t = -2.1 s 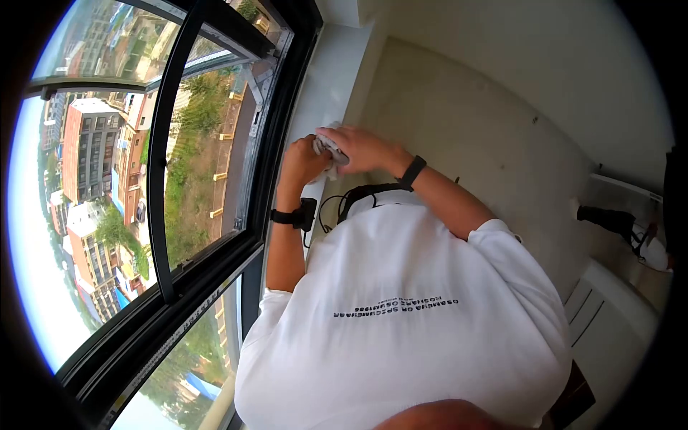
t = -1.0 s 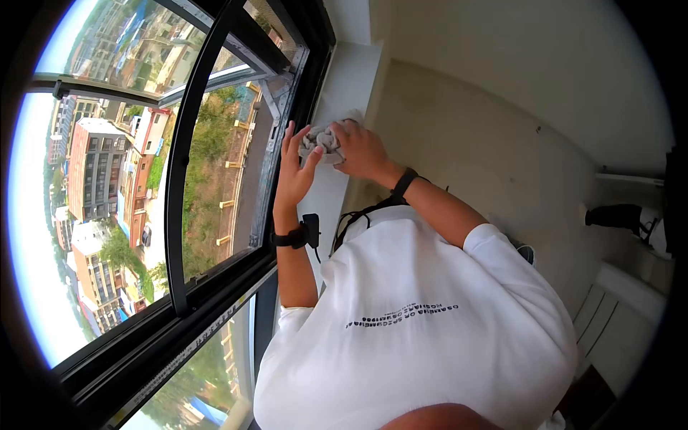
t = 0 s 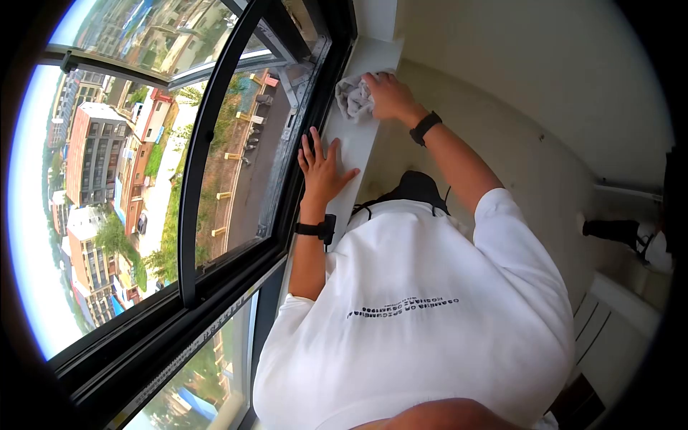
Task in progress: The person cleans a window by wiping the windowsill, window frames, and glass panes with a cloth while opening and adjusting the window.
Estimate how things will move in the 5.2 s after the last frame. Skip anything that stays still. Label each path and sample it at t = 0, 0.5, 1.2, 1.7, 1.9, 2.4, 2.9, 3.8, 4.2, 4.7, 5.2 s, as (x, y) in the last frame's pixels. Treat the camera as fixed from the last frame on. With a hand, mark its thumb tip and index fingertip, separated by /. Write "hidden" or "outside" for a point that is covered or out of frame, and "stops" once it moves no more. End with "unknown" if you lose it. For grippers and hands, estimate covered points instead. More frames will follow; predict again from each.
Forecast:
light grey cleaning cloth: (356, 97) (354, 139) (345, 131) outside outside (334, 30) (226, 22) hidden outside outside outside
left hand: (356, 172)/(336, 141) (343, 161)/(324, 130) (191, 156)/(180, 128) (211, 143)/(197, 141) (211, 142)/(195, 142) (209, 140)/(195, 144) (210, 144)/(193, 153) (201, 151)/(186, 158) (201, 157)/(184, 164) (202, 155)/(185, 164) (208, 156)/(187, 156)
right hand: (378, 106)/(366, 80) (375, 144)/(359, 119) (364, 129)/(351, 109) (339, 1)/outside outside (341, 34)/(361, 10) (254, 31)/outside unknown

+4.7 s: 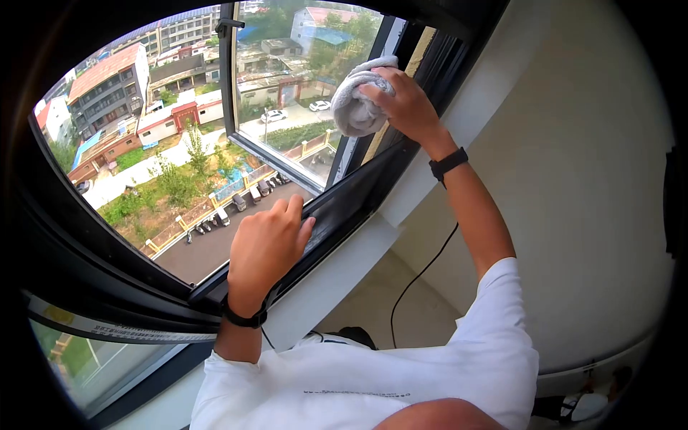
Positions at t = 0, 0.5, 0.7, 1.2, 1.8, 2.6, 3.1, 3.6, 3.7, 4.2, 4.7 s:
light grey cleaning cloth: (362, 99) (375, 95) (400, 80) (417, 84) (406, 107) (404, 104) (418, 76) (386, 119) (373, 103) (323, 80) (284, 39)
right hand: (381, 95)/(363, 89) (401, 108)/(384, 85) (426, 85)/(409, 68) (424, 71)/(421, 57) (411, 99)/(404, 86) (415, 97)/(404, 80) (429, 75)/(421, 48) (413, 104)/(392, 91) (402, 92)/(382, 77) (348, 75)/(327, 51) (305, 40)/(293, 16)

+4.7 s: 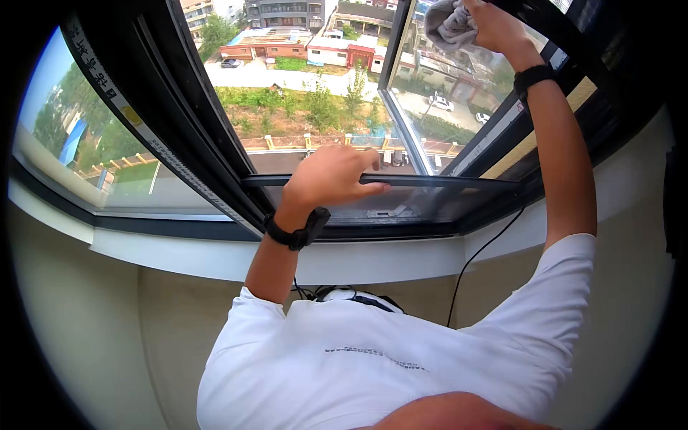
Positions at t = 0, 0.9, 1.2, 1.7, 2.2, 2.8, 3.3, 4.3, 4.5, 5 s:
light grey cleaning cloth: (450, 24) (411, 68) (402, 78) (380, 97) (219, 121) (254, 121) (242, 156) (423, 245) (421, 245) (435, 249)
left hand: (385, 190)/(365, 167) (384, 193)/(363, 173) (382, 190)/(363, 165) (383, 203)/(362, 162) (224, 174)/(188, 168) (158, 162)/(135, 150) unknown
right hand: (471, 33)/(464, 5) (438, 23)/(445, 0) (415, 67)/(410, 49) (391, 92)/(382, 79) (211, 142)/(210, 61) (251, 138)/(255, 73) (254, 174)/(250, 131) (425, 260)/(431, 236) (410, 258)/(424, 235) (426, 259)/(439, 241)

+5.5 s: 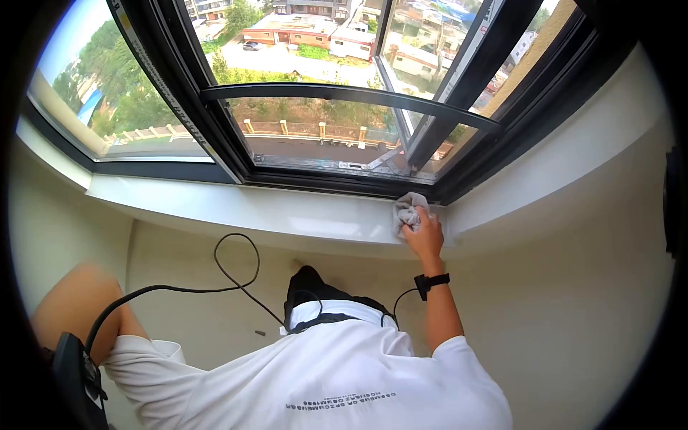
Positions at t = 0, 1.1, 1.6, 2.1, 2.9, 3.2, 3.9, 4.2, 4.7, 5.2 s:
light grey cleaning cloth: (410, 214) (362, 210) (352, 207) (369, 212) (299, 207) (319, 201) (321, 199) (321, 199) (325, 195) (276, 195)
right hand: (405, 228)/(416, 209) (356, 221)/(370, 205) (342, 220)/(358, 203) (364, 222)/(378, 204) (302, 222)/(308, 202) (317, 217)/(326, 198) (270, 213)/(275, 191) (317, 210)/(331, 195) (323, 203)/(336, 190) (272, 207)/(281, 190)

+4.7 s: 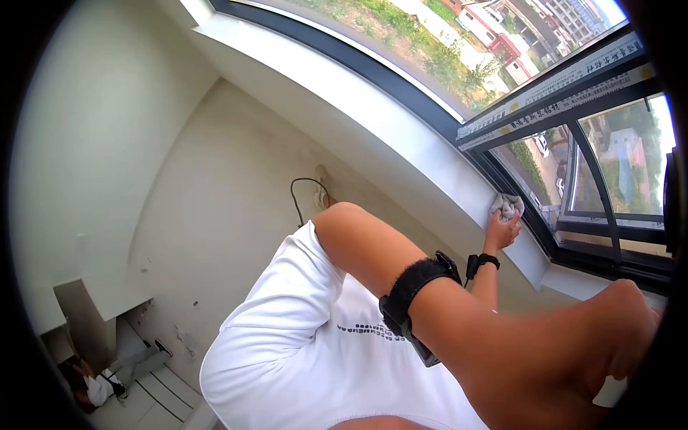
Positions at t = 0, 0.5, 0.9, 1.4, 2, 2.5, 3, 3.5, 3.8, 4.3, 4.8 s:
light grey cleaning cloth: (506, 207) (478, 182) (469, 160) (465, 176) (377, 100) (455, 173) (464, 176) (532, 261) (550, 291) (540, 257) (541, 225)
right hand: (501, 213)/(517, 211) (467, 188)/(486, 182) (454, 167)/(475, 159) (507, 214)/(508, 215) (507, 215)/(510, 217) (461, 201)/(482, 188) (452, 185)/(474, 175) (527, 263)/(536, 260) (540, 299)/(547, 293) (535, 268)/(548, 249) (523, 234)/(549, 224)

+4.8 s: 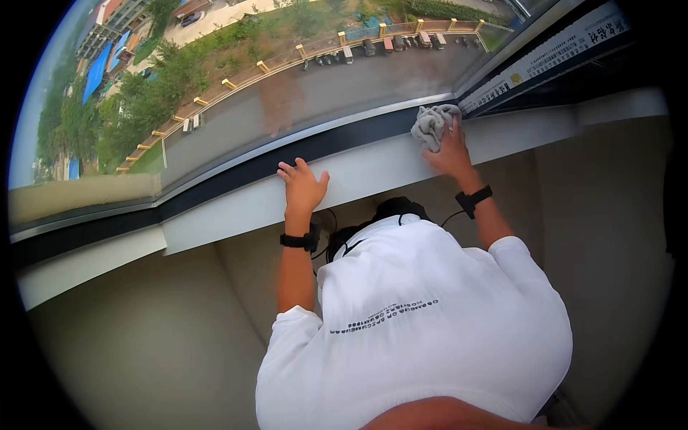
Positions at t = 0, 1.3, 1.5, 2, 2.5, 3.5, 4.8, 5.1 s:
light grey cleaning cloth: (434, 126) (342, 167) (266, 191) (224, 200) (257, 186) (229, 187) (193, 214) (213, 209)
left hand: (325, 173)/(298, 158) (345, 194)/(337, 164) (277, 211)/(258, 189) (244, 209)/(220, 198) (272, 207)/(244, 184) (250, 197)/(215, 185) (201, 217)/(191, 216) (216, 218)/(207, 206)
right hand: (426, 149)/(442, 115) (441, 190)/(457, 169) (444, 185)/(469, 187) (438, 172)/(436, 173) (441, 170)/(435, 171) (433, 168)/(428, 170) (435, 174)/(426, 173) (394, 191)/(396, 192)

